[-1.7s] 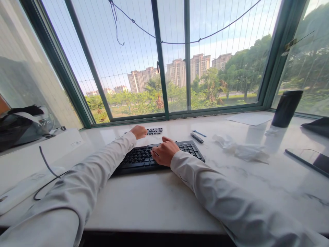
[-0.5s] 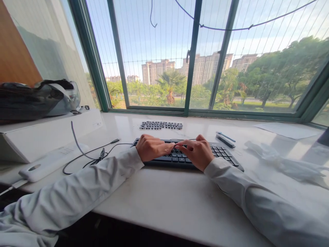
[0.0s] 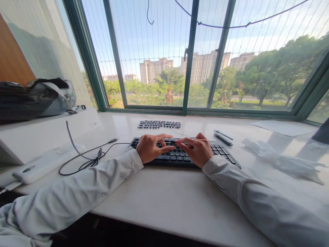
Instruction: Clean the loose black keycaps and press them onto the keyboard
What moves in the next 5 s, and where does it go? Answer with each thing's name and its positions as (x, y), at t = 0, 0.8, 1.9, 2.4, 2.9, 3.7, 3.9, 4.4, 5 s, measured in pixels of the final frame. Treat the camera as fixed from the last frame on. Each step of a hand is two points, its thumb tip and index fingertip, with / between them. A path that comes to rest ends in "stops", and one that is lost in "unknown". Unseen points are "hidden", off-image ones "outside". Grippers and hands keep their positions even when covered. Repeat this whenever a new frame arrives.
black keycap: (175, 143) (172, 144) (169, 153) stops
left hand: (174, 148)/(173, 137) (173, 148)/(172, 142) (166, 155)/(168, 152) (163, 155)/(167, 154) unknown
right hand: (177, 144)/(176, 143) (178, 147)/(175, 144) (175, 152)/(172, 151) (174, 153)/(170, 153) (174, 155)/(168, 153) (175, 155)/(168, 152) (174, 155)/(168, 151) (174, 156)/(168, 154) (174, 156)/(168, 154)

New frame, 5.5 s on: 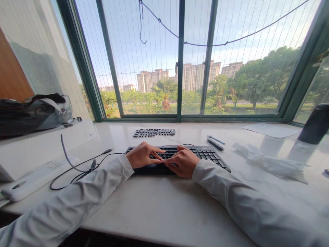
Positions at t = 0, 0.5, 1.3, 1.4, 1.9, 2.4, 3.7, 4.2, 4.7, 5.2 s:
left hand: (161, 163)/(166, 152) (162, 163)/(164, 158) (153, 147)/(154, 145) (151, 145)/(152, 144) (149, 140)/(147, 139) (154, 137)/(155, 134) unknown
right hand: (167, 164)/(163, 164) (163, 164)/(167, 168) (164, 162)/(164, 165) (164, 163)/(165, 165) (173, 153)/(178, 156) (175, 152)/(180, 156) (173, 150)/(175, 147) (167, 153)/(169, 148) stops

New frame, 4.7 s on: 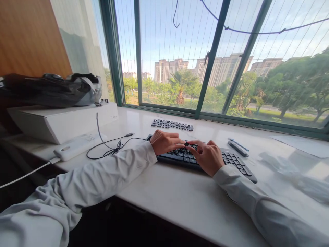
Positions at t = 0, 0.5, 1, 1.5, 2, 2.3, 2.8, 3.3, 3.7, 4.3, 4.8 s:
black keycap: (186, 143) (185, 144) (177, 152) (177, 153) (177, 155) (175, 157) (176, 158) hidden hidden hidden hidden
left hand: (183, 146)/(185, 142) (184, 148)/(188, 142) (177, 152)/(178, 149) (177, 154)/(178, 151) (171, 154)/(177, 153) (171, 156)/(176, 156) (173, 155)/(171, 158) (171, 142)/(174, 143) (166, 133)/(164, 135) (163, 131)/(160, 133) (168, 128)/(166, 127)
right hand: (188, 147)/(189, 143) (188, 148)/(188, 142) (185, 154)/(183, 145) (186, 155)/(182, 149) (183, 159)/(177, 155) (182, 159)/(179, 158) (181, 158)/(183, 163) (181, 158)/(176, 153) (180, 161)/(179, 156) (180, 171)/(178, 147) (184, 163)/(184, 145)

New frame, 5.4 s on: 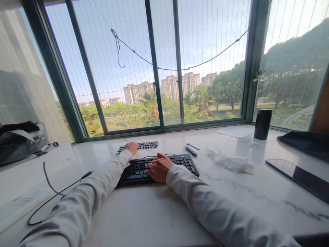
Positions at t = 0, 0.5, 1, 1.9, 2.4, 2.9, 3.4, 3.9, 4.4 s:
black keycap: hidden (139, 149) (134, 154) (135, 166) (139, 164) (140, 164) (140, 166) (140, 166) (141, 168)
left hand: (138, 150)/(137, 149) (139, 152)/(140, 150) (135, 155)/(136, 151) (135, 169)/(138, 165) (138, 164)/(139, 163) (138, 165)/(140, 164) (137, 164)/(142, 163) (139, 167)/(141, 162) (139, 172)/(142, 167)

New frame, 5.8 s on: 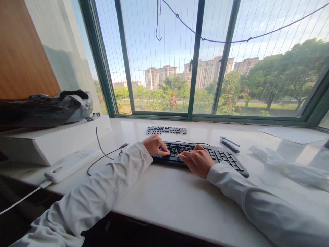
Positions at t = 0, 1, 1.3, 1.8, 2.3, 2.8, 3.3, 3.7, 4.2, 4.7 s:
left hand: (168, 153)/(169, 152) (169, 155)/(163, 156) (169, 155)/(163, 156) (169, 155)/(163, 156) (169, 155)/(164, 156) (171, 152)/(167, 154) (159, 139)/(157, 141) (159, 139)/(153, 142) (157, 136)/(155, 135) (163, 134)/(163, 132)
right hand: (181, 156)/(180, 158) (180, 157)/(181, 159) (180, 157)/(180, 160) (178, 158)/(179, 160) (177, 160)/(176, 158) (175, 168)/(175, 159) (175, 167)/(173, 160) (177, 171)/(177, 163) (180, 164)/(179, 159) (183, 158)/(183, 157)

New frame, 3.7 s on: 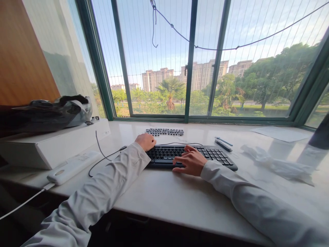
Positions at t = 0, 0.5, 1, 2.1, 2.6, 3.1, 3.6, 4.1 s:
black keycap: hidden hidden hidden (159, 145) (159, 145) (156, 150) (162, 153) (162, 154)
left hand: (156, 141)/(152, 144) (155, 138)/(153, 138) (161, 137)/(161, 134) (159, 147)/(161, 145) (158, 148)/(160, 146) (155, 153)/(159, 151) (161, 155)/(163, 151) (162, 156)/(163, 151)
right hand: (173, 170)/(174, 163) (176, 164)/(176, 159) (179, 158)/(179, 158) (180, 157)/(180, 158) (176, 151)/(179, 154) (163, 158)/(166, 160) (167, 154)/(167, 154) (166, 154)/(165, 154)

